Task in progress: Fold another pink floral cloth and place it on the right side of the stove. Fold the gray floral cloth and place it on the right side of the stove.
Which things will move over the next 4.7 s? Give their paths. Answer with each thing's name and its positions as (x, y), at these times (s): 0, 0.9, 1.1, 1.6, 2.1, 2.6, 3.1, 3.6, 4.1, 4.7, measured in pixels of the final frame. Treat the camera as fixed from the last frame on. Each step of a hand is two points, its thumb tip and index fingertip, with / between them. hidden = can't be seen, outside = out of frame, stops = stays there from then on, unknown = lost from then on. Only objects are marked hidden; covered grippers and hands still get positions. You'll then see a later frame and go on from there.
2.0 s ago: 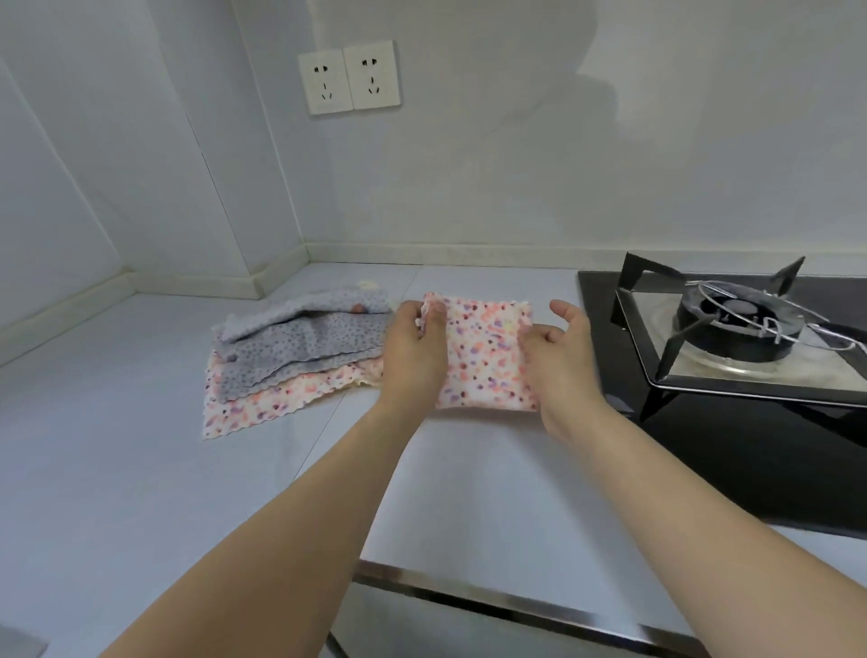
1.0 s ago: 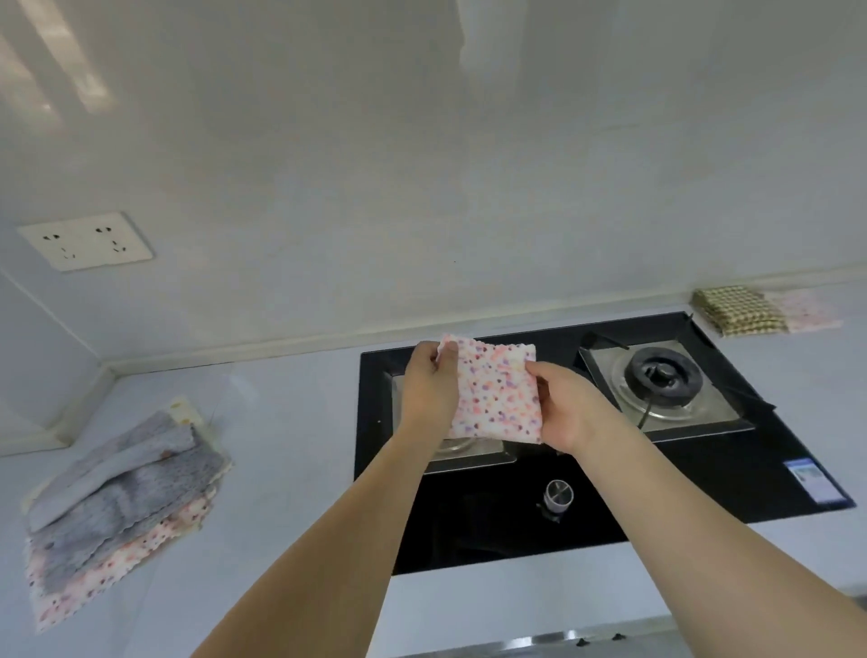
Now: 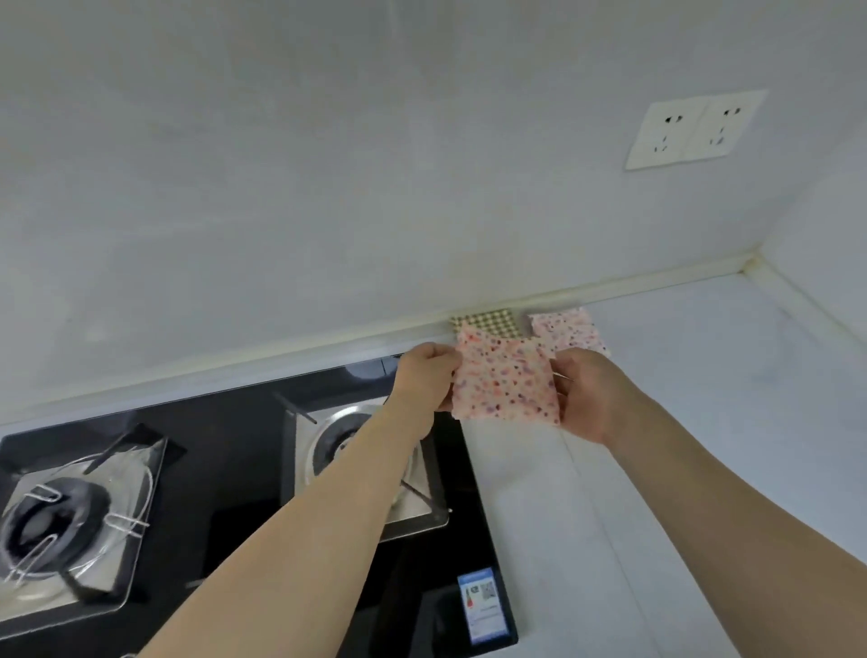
pink floral cloth: (505, 379) (567, 339) (565, 328) (565, 328) (565, 328) (565, 328) hidden hidden hidden hidden
left hand: (455, 360)/(462, 361) (537, 315)/(533, 316) (516, 344)/(510, 332) (384, 373)/(379, 351) (117, 440)/(120, 404) outside outside outside outside outside
right hand: (552, 366)/(535, 360) (611, 322)/(610, 307) (579, 334)/(578, 308) (454, 371)/(450, 332) (192, 433)/(205, 383) outside outside outside outside outside

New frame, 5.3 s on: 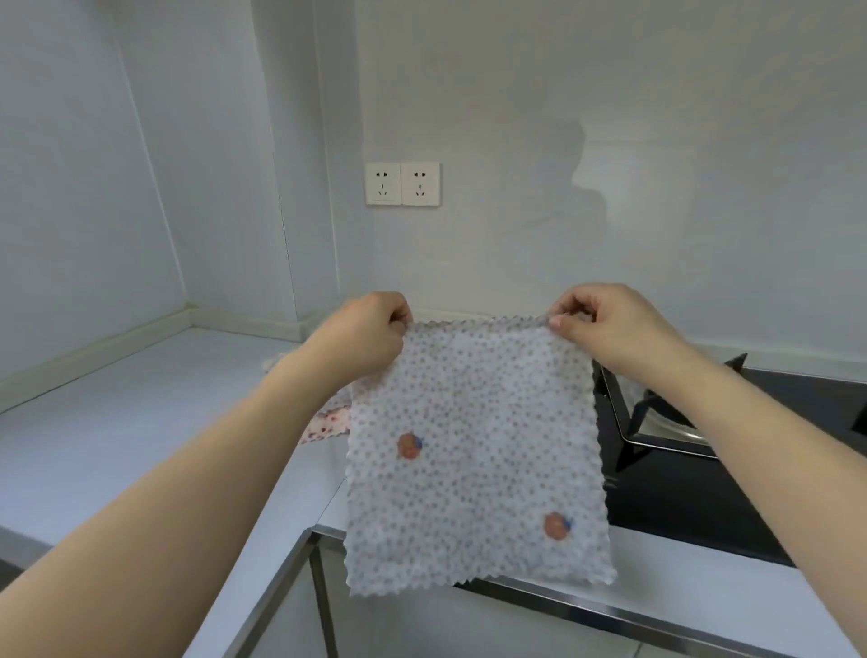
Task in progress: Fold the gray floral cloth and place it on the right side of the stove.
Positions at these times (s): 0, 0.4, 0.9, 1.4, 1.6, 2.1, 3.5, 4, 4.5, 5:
gray floral cloth: (477, 454) (465, 463) (475, 476) (464, 468) (459, 460) (456, 460) (486, 427) (484, 467) stops
left hand: (395, 321)/(408, 328) (393, 397)/(406, 403) (397, 494)/(409, 500) (385, 487)/(392, 487) (370, 466)/(381, 467) (384, 480)/(396, 469) (366, 383)/(370, 371) (380, 437)/(371, 432) (410, 437)/(408, 437) (464, 465)/(467, 430)
right hand: (549, 319)/(547, 324) (540, 405)/(528, 407) (556, 494)/(547, 491) (522, 512)/(520, 488) (527, 510)/(523, 479) (536, 474)/(536, 479) (642, 389)/(632, 391) (599, 430)/(595, 421) (551, 419)/(539, 408) (500, 442)/(515, 419)

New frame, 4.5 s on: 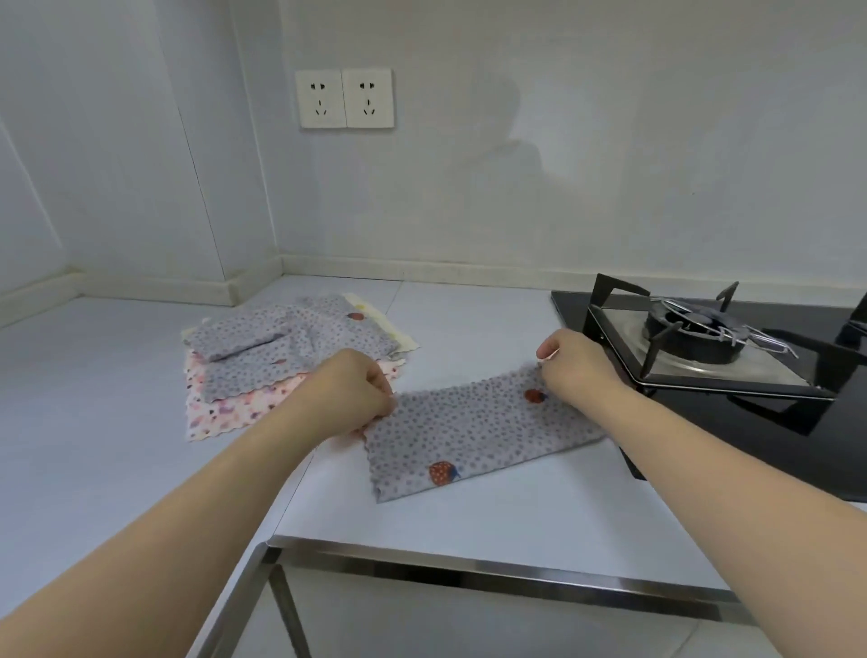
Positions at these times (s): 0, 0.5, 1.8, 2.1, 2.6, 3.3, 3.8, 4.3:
gray floral cloth: (477, 430) (481, 426) (460, 480) (475, 493) (484, 424) (491, 432) (492, 419) (479, 414)
left hand: (388, 404)/(386, 404) (463, 431)/(457, 389) (344, 541)/(376, 472) (394, 518)/(380, 520) (451, 380)/(431, 398) (486, 401)/(467, 368) (504, 454)/(479, 428) (522, 469)/(475, 425)
right hand: (555, 367)/(538, 355) (500, 399)/(510, 371) (464, 580)/(474, 580) (503, 534)/(516, 549) (541, 391)/(563, 424) (540, 401)/(528, 402) (529, 416)/(527, 418) (536, 416)/(527, 414)

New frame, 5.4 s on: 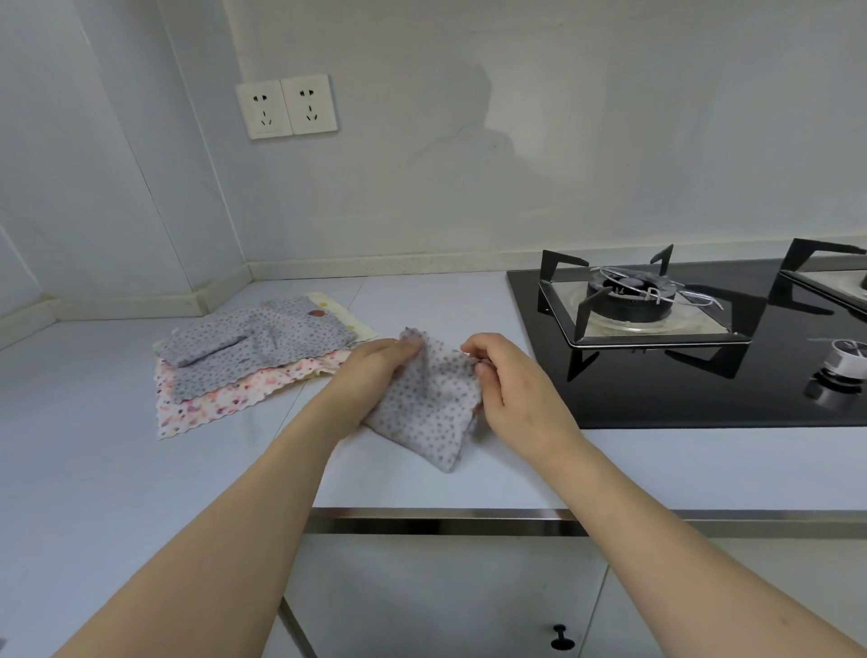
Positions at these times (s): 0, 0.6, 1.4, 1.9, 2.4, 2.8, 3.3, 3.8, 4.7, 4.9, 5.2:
gray floral cloth: (428, 399) (432, 381) (454, 339) (490, 226) (695, 145) (798, 158) outside outside outside outside outside
left hand: (424, 337)/(419, 365) (407, 328)/(398, 352) (415, 299)/(418, 318) (450, 184)/(452, 207) (641, 87)/(638, 125) (756, 91)/(752, 120) outside outside outside outside outside
right hand: (482, 366)/(462, 350) (472, 342)/(482, 329) (502, 292)/(493, 323) (540, 173)/(534, 203) (766, 71)/(745, 114) (865, 96)/(839, 134) outside outside outside outside outside

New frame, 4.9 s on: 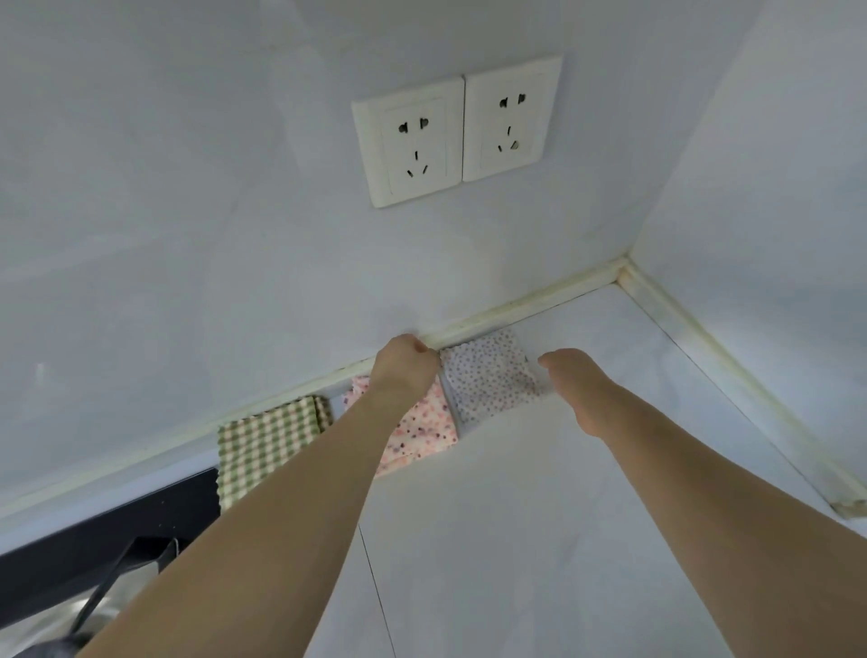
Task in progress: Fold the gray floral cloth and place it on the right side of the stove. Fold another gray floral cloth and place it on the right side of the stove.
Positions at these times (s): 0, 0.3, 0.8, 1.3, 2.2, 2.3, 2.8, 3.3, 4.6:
left hand: (427, 355)/(432, 364) (399, 370)/(403, 383) (252, 501)/(261, 461) outside unknown
right hand: (539, 376)/(547, 364) (511, 388)/(518, 358) (353, 519)/(364, 455) outside unknown

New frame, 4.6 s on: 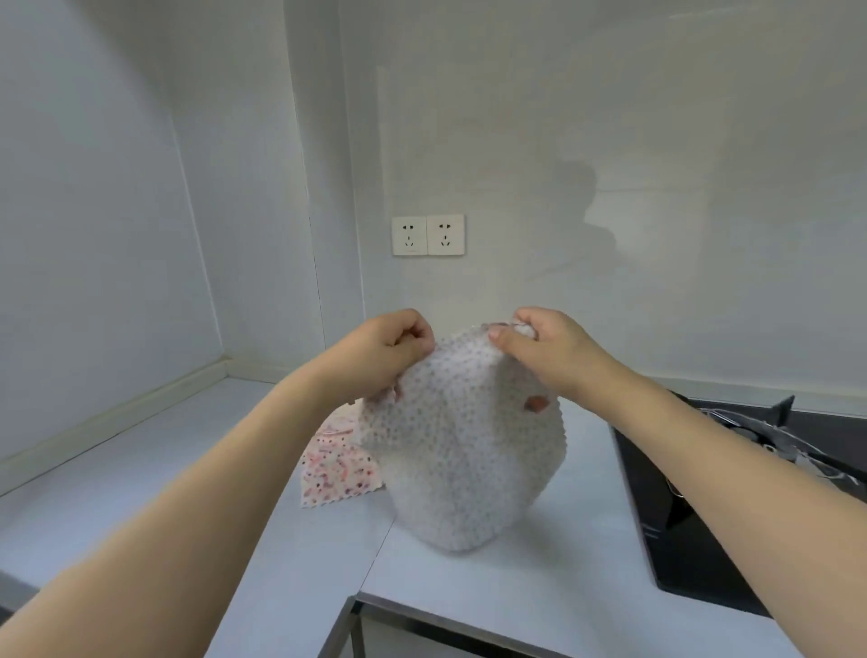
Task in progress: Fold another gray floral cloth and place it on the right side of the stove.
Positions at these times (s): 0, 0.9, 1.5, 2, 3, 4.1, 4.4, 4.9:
gray floral cloth: (463, 434) (516, 516) (521, 519) (506, 511) (497, 509) (534, 489) (529, 492) (540, 503)
left hand: (427, 339)/(428, 350) (440, 478)/(458, 482) (470, 550)/(466, 556) (428, 524)/(422, 530) (408, 481)/(404, 504) (463, 470)/(432, 491) (447, 454)/(454, 470) (459, 460)/(446, 474)
right hand: (492, 323)/(529, 344) (595, 485)/(571, 485) (607, 517)/(587, 506) (594, 535)/(577, 535) (545, 557)/(552, 529) (633, 438)/(629, 446) (632, 448)/(628, 452) (654, 452)/(648, 454)

